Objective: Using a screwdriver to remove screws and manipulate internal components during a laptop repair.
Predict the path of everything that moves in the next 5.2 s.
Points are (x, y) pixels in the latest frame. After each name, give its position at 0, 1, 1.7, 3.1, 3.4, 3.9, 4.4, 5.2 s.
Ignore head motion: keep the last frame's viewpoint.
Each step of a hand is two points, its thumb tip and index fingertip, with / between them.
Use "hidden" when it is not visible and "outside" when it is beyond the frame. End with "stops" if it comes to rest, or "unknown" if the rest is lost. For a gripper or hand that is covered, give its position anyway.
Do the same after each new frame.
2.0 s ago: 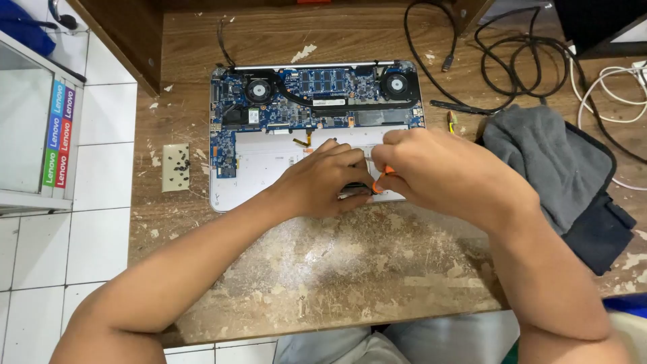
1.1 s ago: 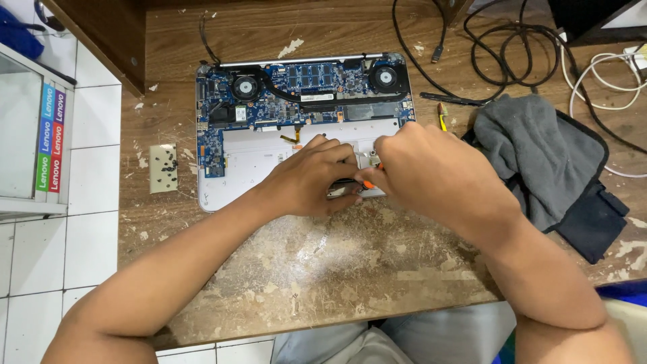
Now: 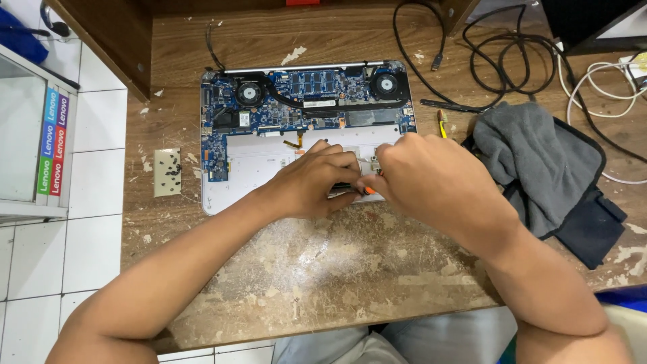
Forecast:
right hand: (366, 180)/(405, 177) (363, 186)/(400, 175) (370, 185)/(388, 182) (370, 188)/(385, 168) (393, 175)/(381, 173) (367, 179)/(395, 175) (374, 175)/(410, 173) (395, 173)/(370, 175)

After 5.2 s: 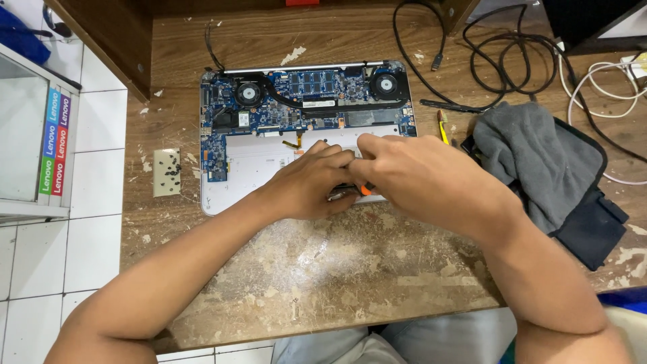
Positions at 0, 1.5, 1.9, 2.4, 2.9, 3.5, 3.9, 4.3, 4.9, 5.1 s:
right hand: (393, 174)/(369, 176) (374, 173)/(412, 171) (380, 179)/(382, 170) (392, 172)/(377, 175) (382, 176)/(377, 178) (385, 173)/(380, 178) (369, 174)/(411, 175) (394, 176)/(372, 174) (397, 175)/(378, 174) (368, 175)/(406, 168)

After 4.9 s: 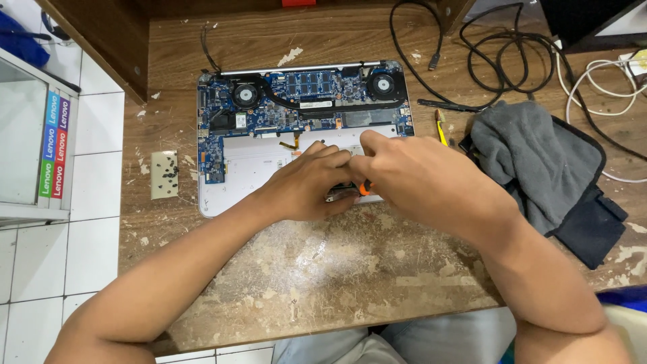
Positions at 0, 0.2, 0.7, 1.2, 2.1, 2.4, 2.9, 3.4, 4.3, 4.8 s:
right hand: (393, 175)/(375, 175) (365, 176)/(402, 168) (362, 191)/(374, 168) (385, 175)/(367, 173) (363, 188)/(386, 167) (391, 175)/(373, 178) (366, 189)/(379, 170) (363, 180)/(398, 177) (360, 189)/(368, 167) (384, 176)/(364, 171)

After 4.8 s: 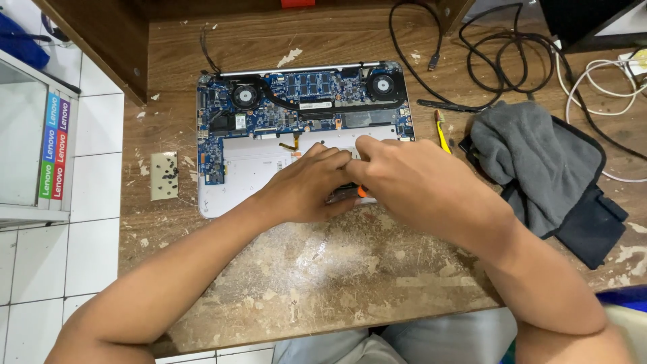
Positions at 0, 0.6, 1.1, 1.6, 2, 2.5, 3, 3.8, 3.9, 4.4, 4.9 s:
left hand: (356, 202)/(355, 186) (352, 197)/(352, 188) (353, 197)/(354, 189) (356, 196)/(356, 189) (358, 200)/(358, 192) (350, 200)/(357, 193) (351, 200)/(353, 193) (350, 201)/(358, 192) (352, 201)/(360, 194) (354, 200)/(368, 195) (353, 201)/(354, 198)
right hand: (384, 177)/(364, 172) (388, 179)/(365, 174) (375, 179)/(373, 173) (361, 182)/(409, 183) (363, 187)/(369, 167) (390, 174)/(376, 173) (361, 185)/(395, 179) (392, 176)/(363, 177) (384, 179)/(361, 170) (358, 186)/(386, 176) (353, 192)/(370, 168)

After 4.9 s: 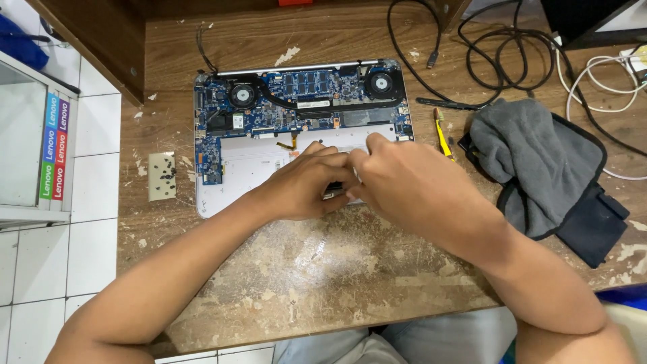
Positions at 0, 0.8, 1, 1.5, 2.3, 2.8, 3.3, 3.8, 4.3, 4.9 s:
orange and black screwdriver: (362, 191) (366, 189) (361, 190) (359, 189) (357, 176) (377, 169) (373, 175) (368, 184) (370, 177) (374, 173)
left hand: (352, 201)/(352, 198) (353, 200)/(358, 194) (352, 200)/(348, 192) (350, 199)/(352, 197) (351, 204)/(353, 199) (350, 199)/(359, 172) (348, 201)/(354, 183) (349, 203)/(346, 190) (349, 202)/(348, 194) (348, 199)/(350, 194)
right hand: (351, 192)/(368, 168) (360, 184)/(398, 175) (395, 179)/(359, 177) (382, 179)/(366, 176) (357, 188)/(349, 179) (370, 182)/(373, 140) (366, 191)/(357, 143) (361, 200)/(355, 157) (362, 194)/(358, 146) (362, 187)/(358, 146)

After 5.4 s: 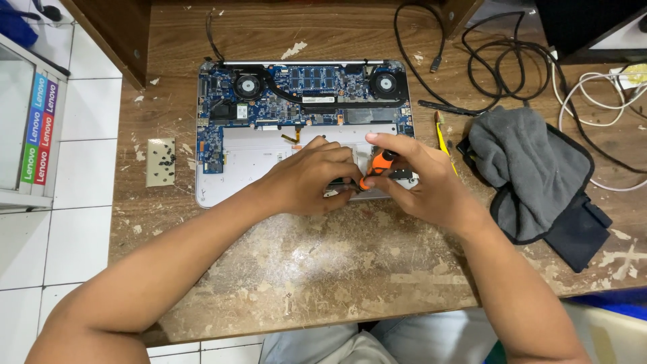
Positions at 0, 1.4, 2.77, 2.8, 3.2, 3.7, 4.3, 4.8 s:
orange and black screwdriver: (377, 168) (374, 165) (364, 175) (365, 171) (365, 172) (367, 168) (366, 176) (365, 176)
right hand: (369, 178)/(368, 135) (367, 176)/(370, 125) (364, 190)/(358, 146) (364, 188)/(359, 144) (360, 193)/(357, 146) (361, 183)/(358, 143) (371, 185)/(357, 148) (369, 186)/(359, 149)

